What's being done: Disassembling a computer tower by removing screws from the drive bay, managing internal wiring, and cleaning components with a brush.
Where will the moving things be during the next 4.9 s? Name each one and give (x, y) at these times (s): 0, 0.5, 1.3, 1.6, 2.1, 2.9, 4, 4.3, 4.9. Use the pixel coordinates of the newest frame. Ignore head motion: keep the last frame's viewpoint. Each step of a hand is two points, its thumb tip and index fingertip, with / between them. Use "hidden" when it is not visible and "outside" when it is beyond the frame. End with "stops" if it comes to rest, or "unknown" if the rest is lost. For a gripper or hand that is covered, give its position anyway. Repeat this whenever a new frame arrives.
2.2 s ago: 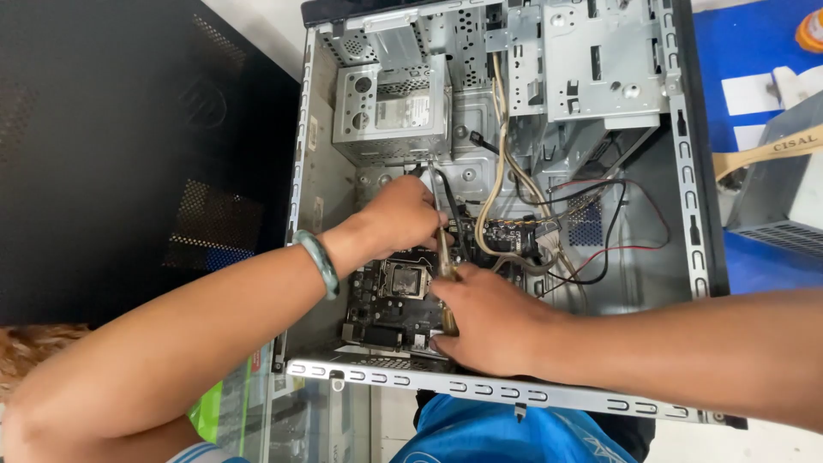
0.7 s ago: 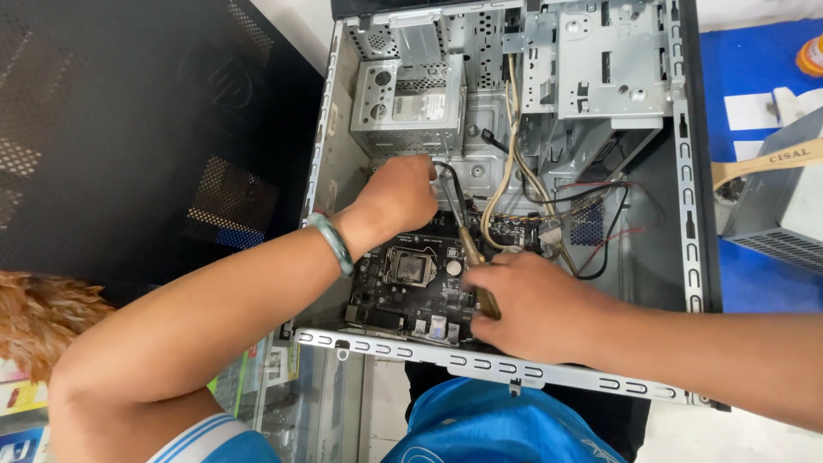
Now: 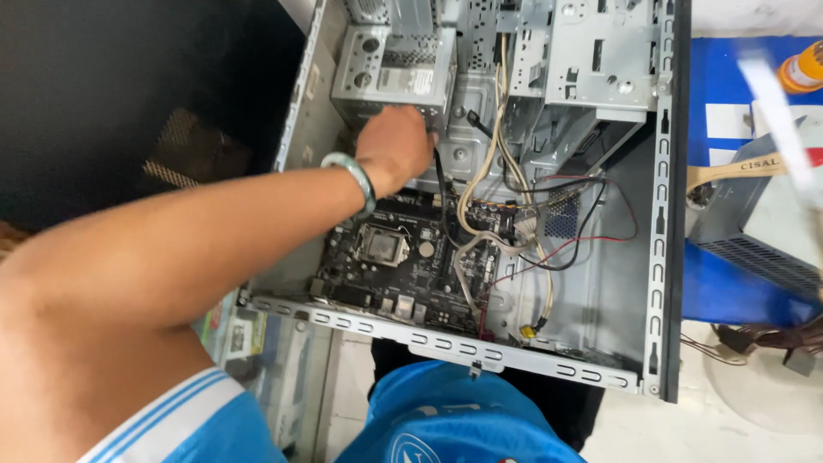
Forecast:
flathead screwdriver with amber handle: (668, 279) (773, 307) (675, 320) hidden hidden hidden hidden hidden hidden
left hand: (433, 139)/(417, 158) (421, 150)/(418, 161) (437, 145)/(427, 164) (502, 179)/(510, 185) (493, 218)/(507, 223) (488, 194)/(510, 183) (382, 56)/(417, 50) (380, 68)/(403, 64) (367, 81)/(391, 28)

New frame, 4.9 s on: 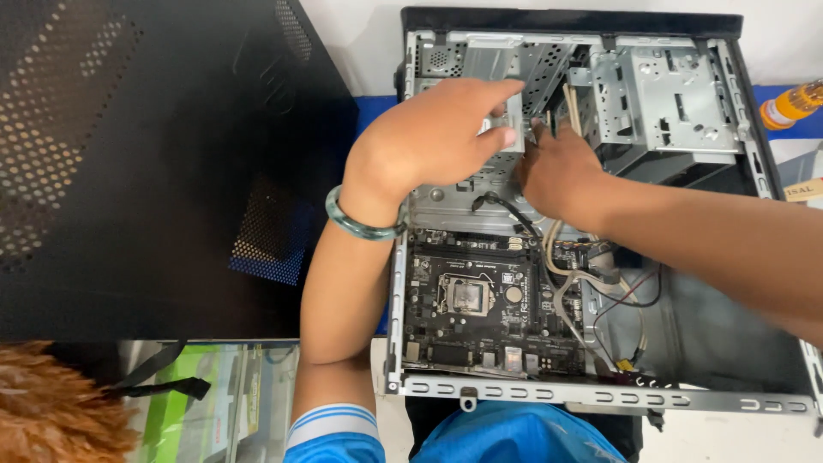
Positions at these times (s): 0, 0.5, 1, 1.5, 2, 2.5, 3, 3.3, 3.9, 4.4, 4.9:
left hand: (508, 134)/(519, 83) (502, 124)/(514, 92) (499, 114)/(517, 86) (496, 111)/(518, 88) (494, 113)/(514, 87) (485, 107)/(507, 86) (482, 110)/(504, 88) (475, 106)/(504, 87) (478, 107)/(504, 86) (475, 110)/(507, 90) (494, 105)/(514, 87)
right hand: (531, 190)/(521, 164) (530, 171)/(555, 176) (538, 155)/(539, 137) (536, 164)/(545, 109) (542, 159)/(542, 110) (537, 160)/(540, 165) (530, 152)/(527, 152) (529, 154)/(525, 145) (530, 157)/(504, 135) (526, 155)/(515, 141) (557, 242)/(553, 224)

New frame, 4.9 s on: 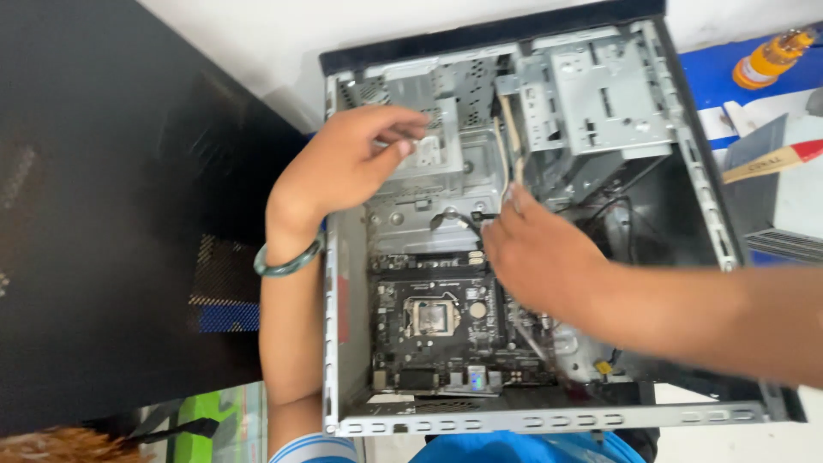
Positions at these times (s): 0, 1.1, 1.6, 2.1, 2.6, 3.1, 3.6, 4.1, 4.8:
open computer tower case: (527, 238) (580, 198) (602, 177) (626, 197) (621, 228) (615, 230) (589, 220) (573, 213) (579, 209)
left hand: (405, 144)/(425, 121) (488, 197)/(485, 175) (483, 187)/(462, 181) (460, 154)/(457, 160) (455, 150)/(444, 143) (470, 141)/(448, 141) (451, 171)/(449, 155) (476, 187)/(468, 153) (461, 145)/(461, 143)
right hand: (507, 259)/(505, 239) (746, 308)/(712, 300) (757, 303)/(723, 295) (788, 287)/(732, 290) (798, 291)/(724, 296) (789, 286)/(724, 293) (794, 287)/(744, 308) (791, 283)/(734, 310) (800, 285)/(730, 309)

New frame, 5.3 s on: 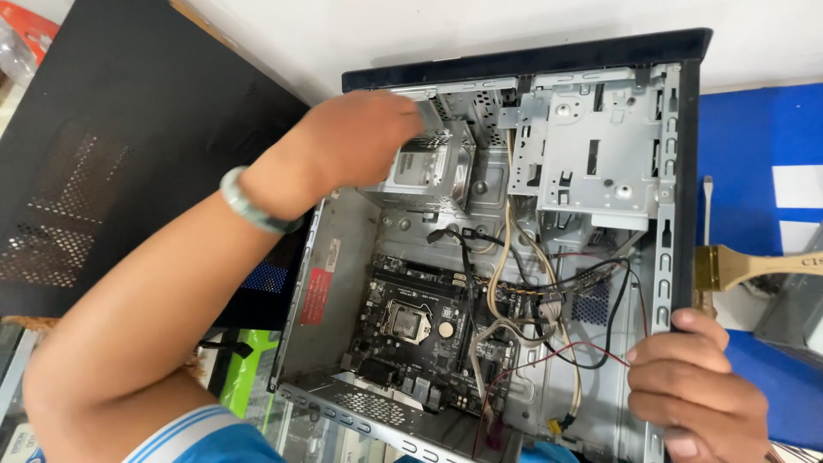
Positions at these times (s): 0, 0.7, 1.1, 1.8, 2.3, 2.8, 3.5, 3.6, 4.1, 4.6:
open computer tower case: (495, 264) (499, 267) (494, 280) (497, 288) (492, 280) (498, 273) (504, 276) (504, 275) (493, 267) (491, 269)
left hand: (384, 143)/(412, 142) (457, 215)/(438, 194) (457, 220)/(420, 208) (469, 216)/(440, 190) (472, 206)/(442, 160) (457, 214)/(463, 138) (454, 159)/(430, 125) (410, 155)/(416, 139) (402, 199)/(405, 178) (435, 200)/(432, 184)
right hand: (682, 425)/(632, 428) (687, 432)/(627, 427) (698, 442)/(638, 423) (698, 456)/(640, 427) (679, 438)/(626, 425) (683, 441)/(626, 424) (689, 450)/(626, 425) (688, 450)/(626, 423) (678, 424)/(633, 423) (692, 426)/(642, 409)

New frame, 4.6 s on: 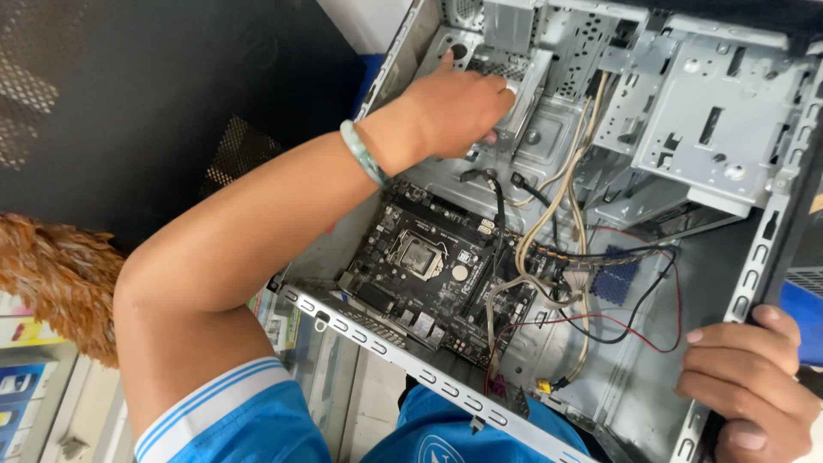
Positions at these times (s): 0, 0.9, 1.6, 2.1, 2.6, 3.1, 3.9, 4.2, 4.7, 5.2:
left hand: (488, 139)/(489, 120) (412, 199)/(460, 159) (429, 194)/(462, 156) (419, 194)/(467, 156) (427, 203)/(464, 152) (447, 103)/(466, 105) (437, 106)/(462, 111) (424, 47)/(462, 19) (412, 88)/(446, 37) (425, 81)/(451, 45)
right hand: (762, 425)/(672, 397) (662, 372)/(662, 361) (457, 139)/(484, 120) (460, 123)/(486, 134) (446, 123)/(482, 121) (564, 88)/(554, 102) (546, 135)/(554, 146) (488, 54)/(558, 73) (492, 70)/(531, 98) (494, 60)/(532, 92)

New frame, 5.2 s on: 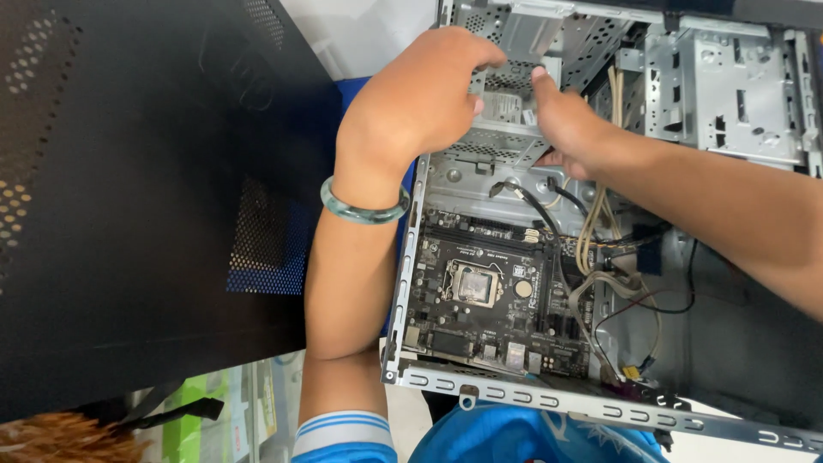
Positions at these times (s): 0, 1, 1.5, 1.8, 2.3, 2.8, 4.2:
left hand: (475, 98)/(496, 58) (481, 87)/(500, 55) (479, 84)/(497, 51) (481, 84)/(496, 53) (481, 85)/(496, 55) (485, 82)/(501, 52) (485, 79)/(505, 52)
right hand: (539, 68)/(552, 96) (537, 67)/(541, 86) (535, 65)/(546, 111) (536, 64)/(539, 112) (540, 63)/(545, 133) (545, 62)/(534, 137) (545, 62)/(560, 97)

